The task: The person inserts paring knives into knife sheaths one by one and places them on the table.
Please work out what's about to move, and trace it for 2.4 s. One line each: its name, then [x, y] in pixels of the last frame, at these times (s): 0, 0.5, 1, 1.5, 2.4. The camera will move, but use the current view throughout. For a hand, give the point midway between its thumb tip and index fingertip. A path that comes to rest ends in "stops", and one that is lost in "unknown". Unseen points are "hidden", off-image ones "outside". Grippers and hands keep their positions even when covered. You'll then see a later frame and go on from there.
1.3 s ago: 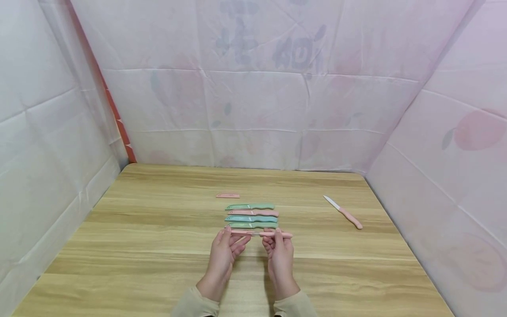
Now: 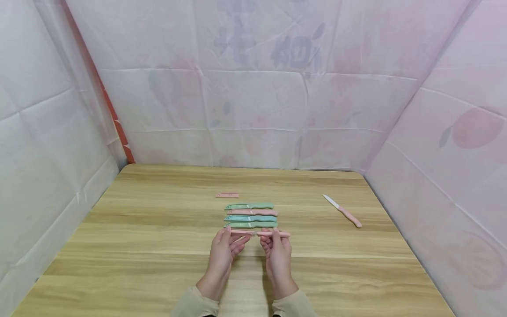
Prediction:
pink paring knife: [262, 233] [262, 234] [262, 234] [261, 234] [257, 224]
right hand: [279, 231] [279, 231] [278, 232] [277, 231] [291, 225]

